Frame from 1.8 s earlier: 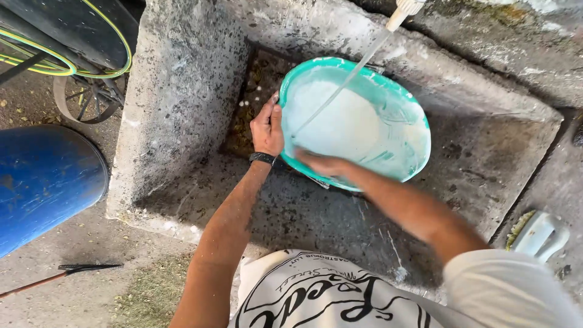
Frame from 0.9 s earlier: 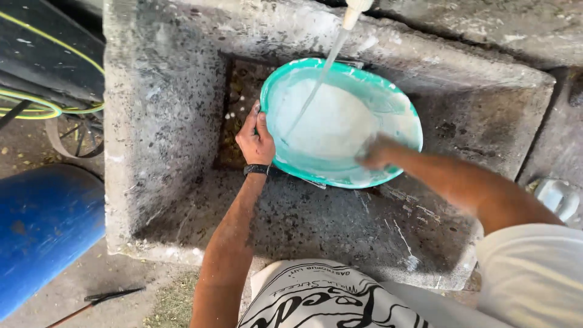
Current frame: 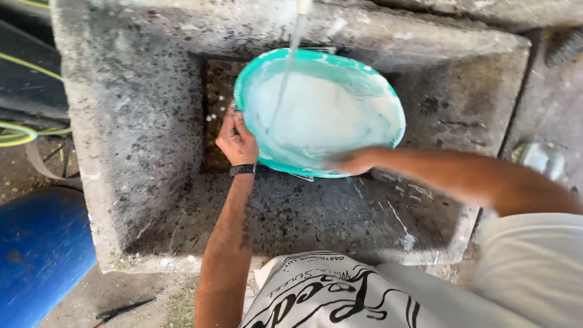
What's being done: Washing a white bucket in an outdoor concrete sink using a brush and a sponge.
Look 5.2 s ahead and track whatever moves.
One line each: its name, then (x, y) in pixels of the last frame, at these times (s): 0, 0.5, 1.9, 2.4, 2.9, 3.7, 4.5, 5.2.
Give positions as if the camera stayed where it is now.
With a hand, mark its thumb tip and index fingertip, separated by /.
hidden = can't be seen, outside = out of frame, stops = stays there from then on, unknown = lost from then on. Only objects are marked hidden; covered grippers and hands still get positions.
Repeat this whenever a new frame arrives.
teal plastic bucket: (320, 113) (319, 113) (316, 111) (309, 127) (324, 127) (328, 120) (310, 98) (325, 102)
small dark scouring sponge: (333, 162) (365, 147) hidden hidden hidden hidden (315, 103) hidden
left hand: (237, 112)/(232, 103) (237, 111)/(231, 103) (242, 105)/(236, 93) (262, 140)/(239, 124) (269, 127)/(263, 105) (279, 159)/(273, 156) (235, 93)/(240, 97) (239, 103)/(245, 108)
right hand: (320, 164)/(316, 159) (349, 161)/(344, 158) (354, 168)/(352, 161) (325, 198)/(324, 198) (381, 142)/(395, 135) (357, 175)/(354, 172) (314, 90)/(313, 91) (249, 103)/(247, 107)

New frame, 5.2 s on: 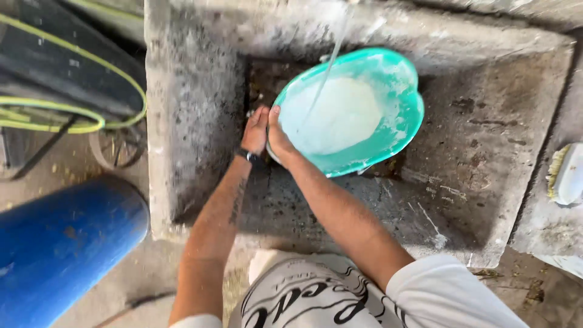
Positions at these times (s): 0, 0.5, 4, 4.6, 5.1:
teal plastic bucket: (347, 113) (350, 124) (352, 143) (357, 134) (357, 122)
left hand: (267, 110)/(272, 115) (272, 101)/(277, 108) (270, 10)/outside (279, 123)/(285, 124) (276, 125)/(283, 115)
right hand: (276, 109)/(274, 114) (300, 91)/(289, 94) (362, 96)/(352, 99) (307, 81)/(321, 78) (306, 59)/(320, 80)

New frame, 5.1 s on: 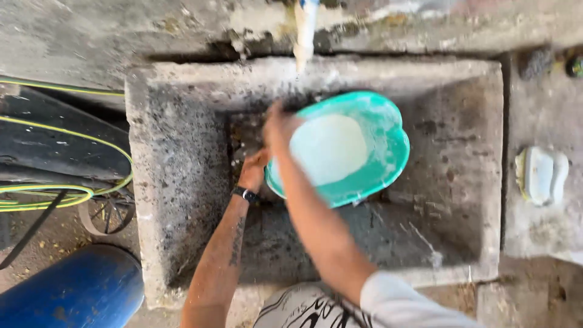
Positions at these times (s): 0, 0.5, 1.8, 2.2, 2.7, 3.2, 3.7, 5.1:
teal plastic bucket: (338, 149) (338, 149) (329, 147) (326, 148) (328, 159) (327, 159) (326, 158) (317, 155)
left hand: (265, 163)/(270, 153) (265, 153)/(268, 150) (254, 168)/(256, 159) (255, 169)/(255, 160) (267, 156)/(260, 154) (263, 152)/(256, 156) (264, 153)/(258, 154) (251, 145)/(247, 153)
right hand: (282, 105)/(297, 119) (349, 122)/(353, 132) (291, 138)/(284, 143) (301, 197)/(300, 189) (303, 229)/(309, 216) (269, 226)/(279, 208) (298, 225)/(289, 209) (317, 212)/(319, 191)

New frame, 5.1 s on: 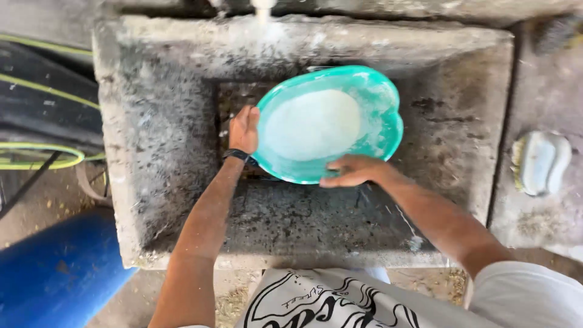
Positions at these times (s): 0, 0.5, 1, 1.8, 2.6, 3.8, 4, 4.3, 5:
teal plastic bucket: (327, 125) (311, 124) (291, 114) (320, 123) stops
white scrub brush: (541, 163) (541, 163) (507, 163) (298, 126) (272, 148) (283, 157) (273, 145) (283, 157) (270, 149)
small dark scouring sponge: hidden hidden (550, 164) (551, 143) stops
left hand: (256, 107)/(253, 116) (247, 100)/(243, 110) (234, 89)/(230, 97) (251, 106)/(248, 117) (249, 107)/(250, 116) (253, 104)/(253, 114) (252, 106)/(251, 117) stops
right hand: (322, 183)/(326, 163) (441, 166)/(461, 143) (506, 173)/(519, 173) (301, 133)/(302, 120) (285, 159)/(287, 155) (290, 166)/(279, 152) (281, 159)/(275, 147) (291, 167)/(282, 151) (279, 158)/(271, 142)

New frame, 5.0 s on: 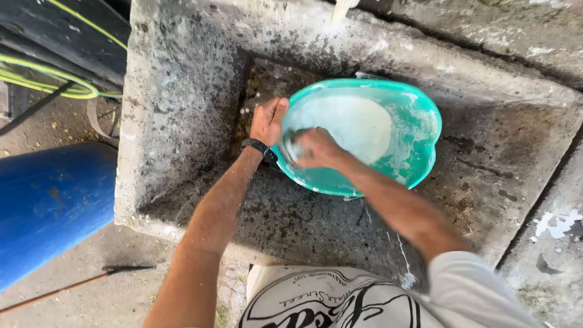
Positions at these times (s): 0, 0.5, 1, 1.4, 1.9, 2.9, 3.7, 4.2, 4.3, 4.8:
white scrub brush: (291, 146) (308, 168) (287, 162) (277, 167) (278, 174) (330, 125) (296, 137) (318, 97) (294, 123) (297, 123)
left hand: (284, 98)/(280, 110) (283, 95)/(275, 109) (284, 94)/(278, 109) (284, 93)/(293, 96) (296, 98)/(286, 114) (280, 88)/(283, 97) (282, 93)/(278, 111) stops
right hand: (299, 159)/(295, 140) (315, 171)/(311, 163) (297, 182)/(296, 152) (287, 182)/(276, 163) (277, 187)/(283, 159) (319, 133)/(329, 121) (306, 151)/(302, 139) (304, 113)/(312, 117) (305, 115)/(313, 120) (309, 127)/(310, 114)

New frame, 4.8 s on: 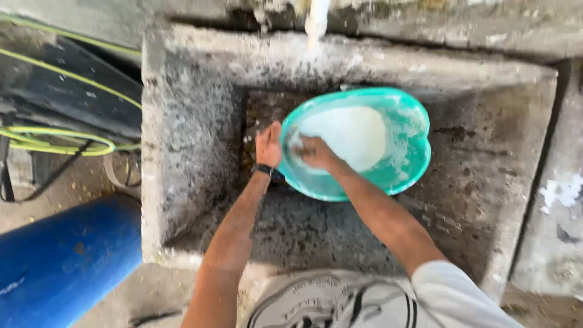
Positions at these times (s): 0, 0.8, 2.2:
white scrub brush: (295, 146) (297, 148) (325, 193)
right hand: (307, 148)/(306, 136) (302, 154)/(303, 148) (337, 191)/(328, 184)

